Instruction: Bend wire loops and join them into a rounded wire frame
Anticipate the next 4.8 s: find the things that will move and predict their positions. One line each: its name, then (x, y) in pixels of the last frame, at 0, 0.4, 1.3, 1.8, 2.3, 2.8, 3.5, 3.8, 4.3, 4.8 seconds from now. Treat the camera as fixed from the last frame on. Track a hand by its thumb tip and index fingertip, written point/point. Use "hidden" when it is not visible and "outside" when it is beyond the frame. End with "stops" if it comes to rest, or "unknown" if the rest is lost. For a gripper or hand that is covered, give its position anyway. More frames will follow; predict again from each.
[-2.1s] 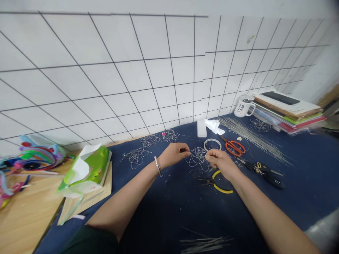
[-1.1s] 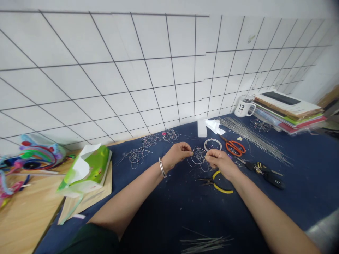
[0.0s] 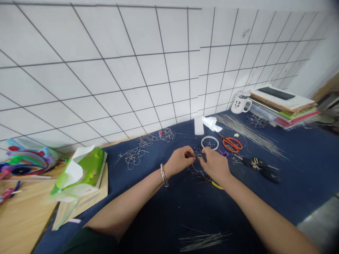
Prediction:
rounded wire frame: (197, 163) (197, 163) (190, 157) (193, 162) (190, 157) (191, 158) (191, 159) (191, 159) (188, 155) (183, 151)
left hand: (194, 159)/(193, 158) (192, 158)/(193, 157) (187, 151)/(186, 150) (191, 157)/(190, 155) (187, 150)/(186, 150) (188, 152)/(187, 151) (186, 153)/(187, 152) (186, 152)/(186, 152) (181, 149)/(182, 149) (176, 145)/(176, 145)
right hand: (201, 158)/(204, 153) (201, 158)/(205, 158) (197, 168)/(198, 142) (195, 174)/(194, 146) (198, 163)/(197, 147) (196, 162)/(195, 150) (196, 163)/(194, 149) (196, 162)/(195, 153) (210, 153)/(207, 151) (244, 148)/(245, 149)

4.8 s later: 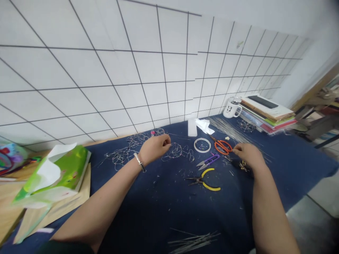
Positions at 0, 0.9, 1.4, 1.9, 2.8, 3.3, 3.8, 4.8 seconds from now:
rounded wire frame: (176, 152) (171, 136) (168, 138) (159, 133) (152, 130) (167, 134) (170, 138) (186, 151)
left hand: (169, 145)/(169, 145) (167, 130)/(166, 130) (162, 133)/(163, 132) (154, 125)/(155, 126) (146, 119)/(148, 120) (163, 126)/(164, 127) (168, 130)/(170, 130) (185, 143)/(186, 144)
right hand: (235, 151)/(235, 151) (244, 148)/(247, 146) (242, 148)/(245, 147) unknown

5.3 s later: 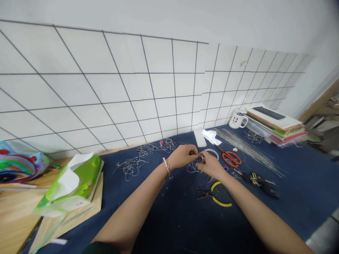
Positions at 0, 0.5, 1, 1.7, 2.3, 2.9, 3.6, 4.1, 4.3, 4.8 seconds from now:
rounded wire frame: (195, 164) (195, 165) (199, 164) (200, 162) (202, 161) (202, 163) (199, 166) (199, 166) (196, 172) (191, 172)
left hand: (196, 156)/(197, 157) (196, 157)/(196, 157) (191, 158)/(194, 157) (192, 161)/(193, 155) (197, 167)/(198, 152) (197, 163)/(195, 158) (196, 161)/(194, 161) (195, 163)/(194, 162) (192, 167)/(190, 166) (183, 162)/(181, 164)
right hand: (199, 164)/(200, 157) (203, 159)/(206, 162) (205, 159)/(210, 163) (207, 156)/(209, 161) (207, 155)/(209, 160) (207, 156)/(208, 160) (203, 160)/(206, 163) (203, 160)/(205, 163) (201, 164)/(204, 168) (198, 170)/(202, 175)

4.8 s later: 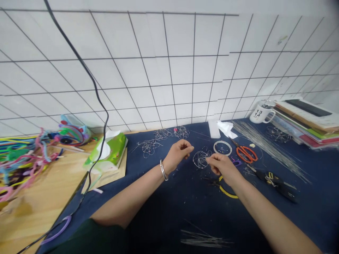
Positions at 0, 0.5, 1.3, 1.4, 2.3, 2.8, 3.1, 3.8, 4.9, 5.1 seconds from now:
rounded wire frame: (201, 159) (201, 154) (195, 170) (195, 172) (196, 174) (193, 178) (193, 178) (193, 177) (191, 179) (188, 172)
left hand: (193, 149)/(191, 150) (196, 156)/(194, 158) (191, 167)/(189, 166) (191, 167)/(190, 166) (192, 171)/(191, 167) (187, 173)/(190, 169) (187, 172)/(191, 168) (189, 171)/(190, 169) (188, 170)/(190, 171) (186, 165)/(187, 167)
right hand: (208, 159)/(212, 164) (209, 157)/(211, 164) (202, 166)/(202, 164) (201, 168)/(201, 166) (201, 168)/(200, 168) (200, 174)/(198, 172) (200, 172)/(198, 172) (200, 171)/(199, 171) (198, 174)/(197, 173) (206, 163)/(205, 163)

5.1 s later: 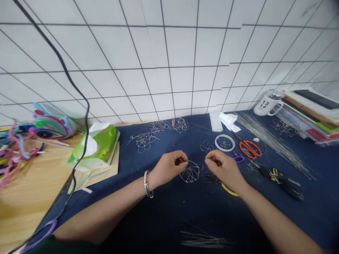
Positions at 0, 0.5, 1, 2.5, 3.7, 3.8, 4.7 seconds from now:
rounded wire frame: (190, 171) (185, 174) (187, 178) (188, 184) (190, 185) stops
small bent wire loop: hidden (202, 171) (201, 170) (196, 178) (198, 175) (198, 175) (195, 180)
left hand: (187, 164)/(188, 165) (185, 164)/(185, 166) (187, 169)/(188, 170) (189, 177)/(189, 175) (191, 177)/(192, 175) (191, 177)/(192, 175) (190, 177)/(189, 177)
right hand: (209, 162)/(209, 161) (213, 160)/(212, 162) (204, 165)/(204, 166) (198, 167)/(196, 170) (199, 166)/(195, 167) (199, 167)/(195, 168) (195, 171)/(192, 172)

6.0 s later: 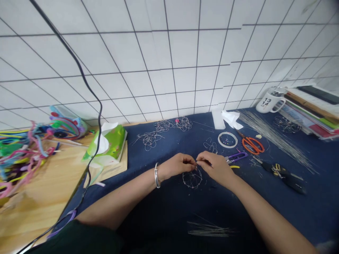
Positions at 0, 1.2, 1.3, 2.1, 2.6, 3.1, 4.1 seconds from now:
small bent wire loop: (199, 171) hidden hidden (202, 174) (202, 175) (203, 178) (202, 173)
yellow-handled pliers: (231, 169) (231, 169) (231, 169) (231, 169) (231, 169) (231, 169) (228, 179)
right hand: (201, 162)/(199, 163) (202, 162)/(199, 163) (201, 162)/(198, 163) (203, 162)/(199, 162) (202, 162)/(198, 162) (201, 161)/(199, 160) (232, 183)/(229, 173)

